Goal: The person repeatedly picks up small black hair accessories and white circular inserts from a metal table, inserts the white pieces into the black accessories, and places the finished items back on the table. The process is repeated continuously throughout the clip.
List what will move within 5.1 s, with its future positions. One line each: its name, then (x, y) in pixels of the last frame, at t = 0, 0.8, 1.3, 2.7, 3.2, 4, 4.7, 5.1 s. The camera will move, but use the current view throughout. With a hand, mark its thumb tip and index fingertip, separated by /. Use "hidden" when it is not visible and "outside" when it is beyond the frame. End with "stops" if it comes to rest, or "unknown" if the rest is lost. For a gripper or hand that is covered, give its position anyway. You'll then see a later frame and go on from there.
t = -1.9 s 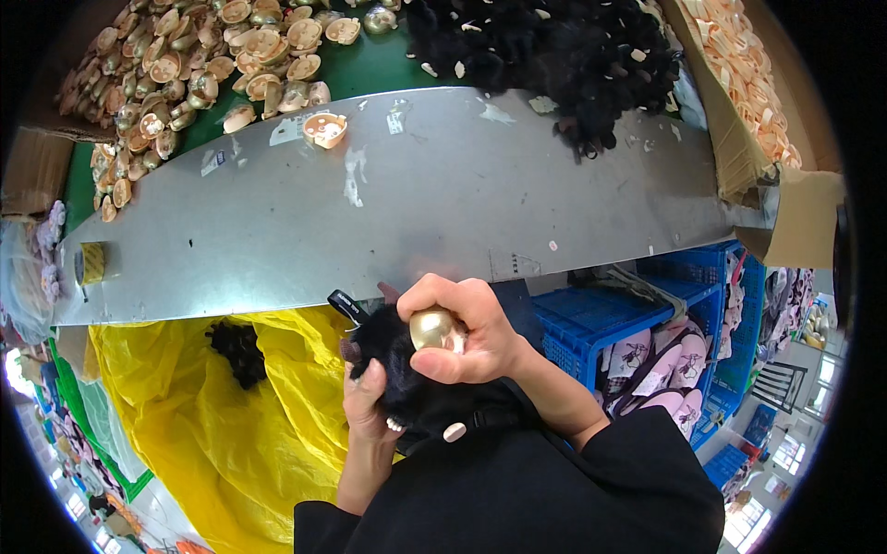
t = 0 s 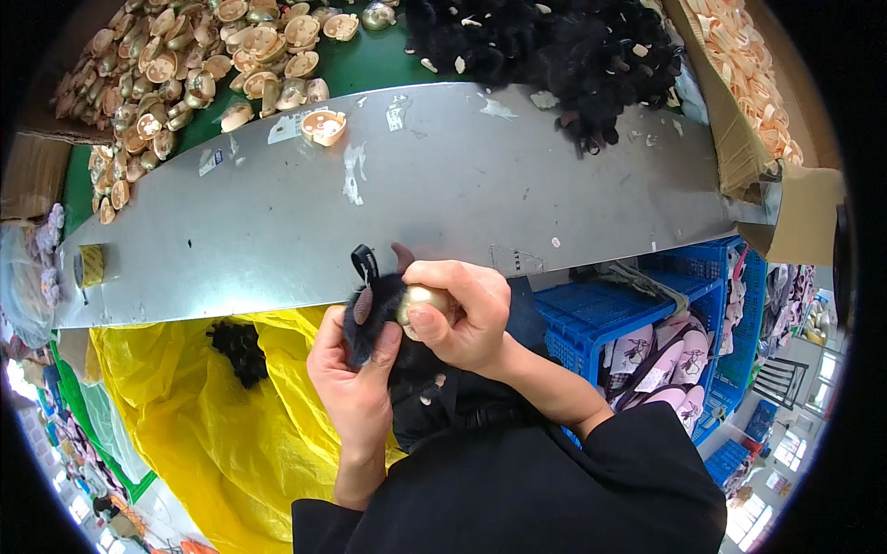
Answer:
black plush toy with horns: (380, 319) (397, 341) (406, 386) (364, 399) (354, 420) (375, 454) (428, 397) (400, 352)
gold doll face shell: (423, 307) (436, 347) (441, 406) hidden hidden hidden hidden hidden
left hand: (395, 320)/(380, 300) (416, 356)/(396, 332) (399, 407)/(404, 362) (351, 397)/(359, 375) (327, 416)/(335, 405) (370, 492)/(353, 436) (440, 394)/(405, 394) (424, 360)/(384, 367)
right hand: (404, 314)/(413, 277) (458, 354)/(420, 298) (462, 438)/(407, 346) (394, 447)/(369, 364) (368, 455)/(360, 401) (387, 465)/(397, 442) (429, 392)/(446, 384) (420, 391)/(431, 361)

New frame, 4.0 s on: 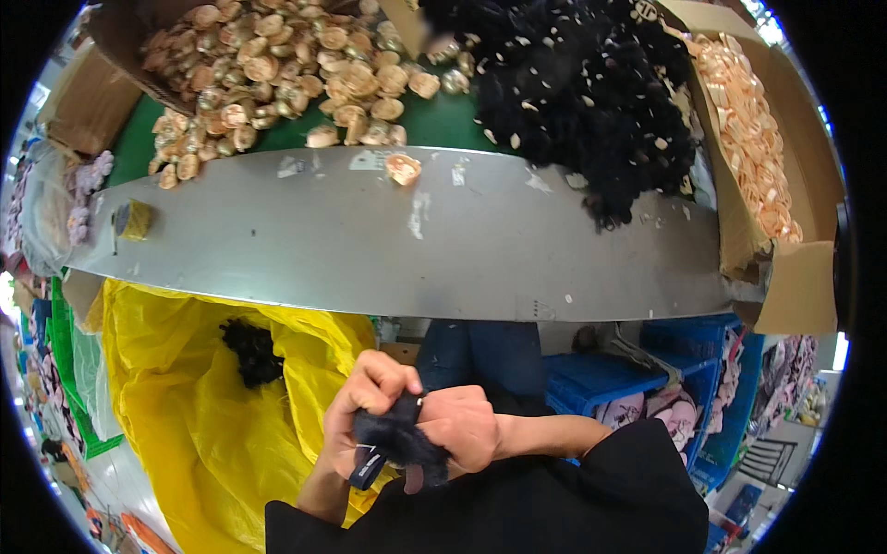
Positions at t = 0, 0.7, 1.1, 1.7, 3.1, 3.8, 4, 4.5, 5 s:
black plush toy with horns: (399, 439) (453, 399) (440, 356) (438, 380) (457, 351) (472, 341) (471, 340) (455, 342) (450, 329)
left hand: (394, 466)/(386, 418) (463, 400)/(434, 394) (457, 366)/(422, 367) (472, 387)/(442, 342) (470, 357)/(434, 308) (457, 365)/(451, 314) (467, 359)/(455, 312) (467, 349)/(439, 324) (452, 351)/(439, 314)
right hand: (402, 456)/(419, 433) (454, 396)/(471, 389) (448, 393)/(466, 364) (448, 383)/(465, 369) (497, 353)/(484, 315) (474, 350)/(485, 304) (474, 344)/(485, 312) (496, 338)/(495, 306) (680, 197)/(691, 188)

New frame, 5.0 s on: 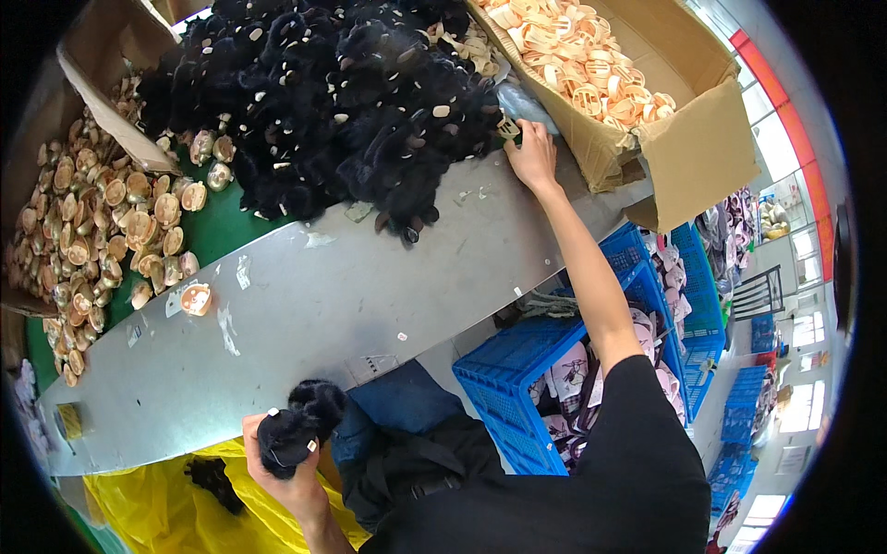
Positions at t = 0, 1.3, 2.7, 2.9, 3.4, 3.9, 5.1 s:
black plush toy with horns: (297, 427) (288, 447) (290, 467) (300, 466) (274, 432) (283, 406) (292, 393)
white circular insert: (509, 129) (316, 452) (305, 466) (317, 461) (300, 450) (309, 417) (305, 407)
left hand: (313, 443)/(278, 421) (316, 447)/(283, 427) (304, 450)/(284, 444) (306, 447)/(298, 440) (276, 427)/(259, 419) (274, 424)/(279, 403) (308, 407)/(302, 415)
right hand: (505, 141)/(514, 123) (283, 410)/(270, 418) (272, 423)/(303, 441) (289, 406)/(317, 440) (286, 470)/(296, 425) (296, 428)/(344, 421) (305, 385)/(288, 378)

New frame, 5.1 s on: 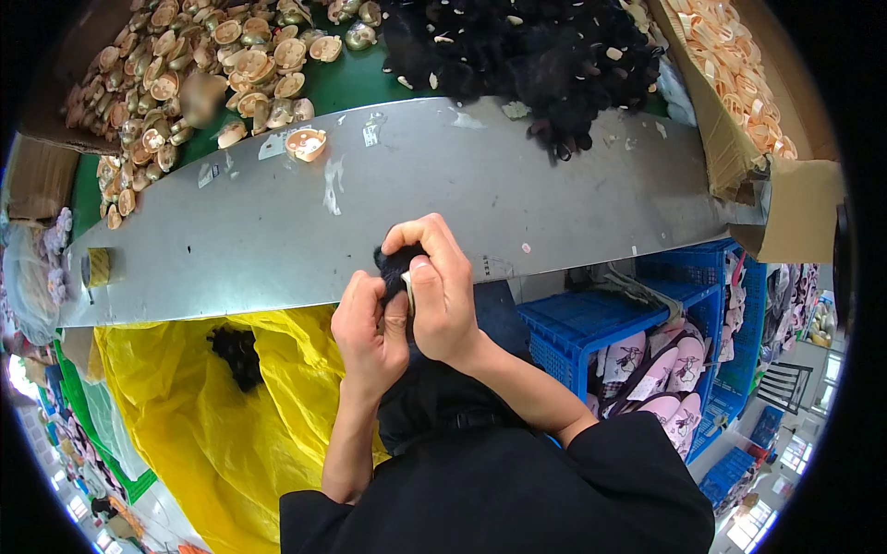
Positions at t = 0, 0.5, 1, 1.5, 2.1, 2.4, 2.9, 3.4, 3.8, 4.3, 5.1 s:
black plush toy with horns: (395, 270) (375, 265) (381, 272) (355, 287) (366, 294) (376, 268) (301, 282) hidden hidden hidden hidden
gold doll face shell: hidden hidden hidden hidden (373, 280) (372, 305) (304, 319) hidden hidden hidden hidden
gold doll face shell: (306, 144) (306, 144) (306, 144) (306, 144) (306, 144) (306, 144) (306, 144) (306, 144) (313, 144) (310, 290) (341, 307)
left hand: (403, 292)/(392, 299) (394, 291)/(385, 303) (388, 304)/(385, 308) (319, 313)/(333, 304) (322, 315)/(352, 276) (357, 315)/(349, 278) (280, 336)/(277, 295) (235, 393)/(215, 378) (268, 366)/(245, 359) (292, 299)/(276, 277) (338, 324)/(335, 305)
right hand: (421, 263)/(400, 251) (400, 253)/(394, 253) (404, 215)/(401, 213) (370, 306)/(379, 227) (388, 306)/(358, 298) (389, 327)/(379, 333) (415, 274)/(406, 278) (305, 148)/(310, 114) (320, 160)/(304, 134) (340, 295)/(308, 266) (350, 305)/(333, 278)

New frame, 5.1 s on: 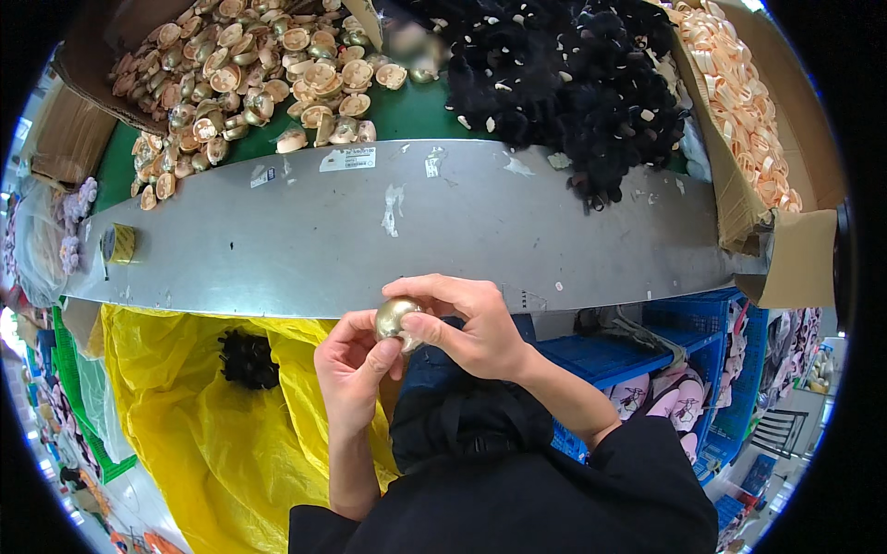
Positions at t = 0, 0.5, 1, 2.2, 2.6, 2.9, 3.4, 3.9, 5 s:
gold doll face shell: (399, 321) (393, 322) (413, 337) hidden hidden hidden hidden (458, 344) hidden
black plush toy with horns: hidden hidden hidden (475, 106) (475, 106) (464, 100) (385, 335) (391, 342) (413, 307)
left hand: (393, 337)/(388, 319) (354, 325)/(377, 319) (421, 340)/(415, 347) (452, 344)/(466, 311) (362, 305)/(364, 328) (355, 302)/(363, 319) (382, 323)/(363, 296) (391, 349)/(374, 333) (378, 397)/(374, 352)
right hand: (409, 320)/(394, 293) (422, 318)/(396, 290) (424, 277)/(401, 306) (513, 221)/(498, 216) (469, 120)/(490, 102) (473, 117)/(487, 108) (420, 346)/(414, 341) (426, 352)/(426, 339) (436, 330)/(445, 337)

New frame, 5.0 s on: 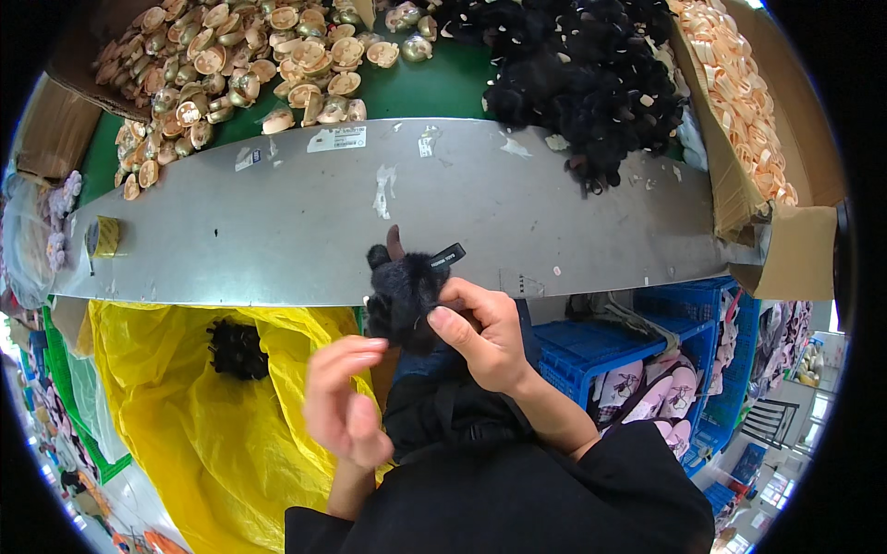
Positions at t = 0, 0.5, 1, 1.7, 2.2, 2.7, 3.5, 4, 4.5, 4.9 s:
gold doll face shell: hidden hidden hidden (464, 346) (449, 348) (468, 345) (461, 339) (485, 367) (500, 326) (461, 330)
black plush toy with horns: (406, 294) (412, 281) (432, 316) (376, 332) (370, 347) (372, 337) (370, 351) (372, 355) (380, 357) (391, 361)
left hand: (373, 391)/(367, 342) (429, 400)/(414, 312) (417, 388)/(426, 314) (355, 326)/(370, 286) (308, 382)/(365, 291) (367, 327)/(359, 292) (336, 324)/(362, 300) (342, 335)/(360, 294) (348, 333)/(369, 292) (377, 349)/(384, 312)
right hand: (432, 318)/(441, 325) (437, 314)/(440, 320) (427, 379)/(417, 374) (462, 330)/(446, 286) (425, 352)/(413, 317) (444, 334)/(438, 300) (439, 341)/(429, 316) (472, 370)/(449, 333) (469, 317)/(458, 312) (418, 346)/(421, 335)

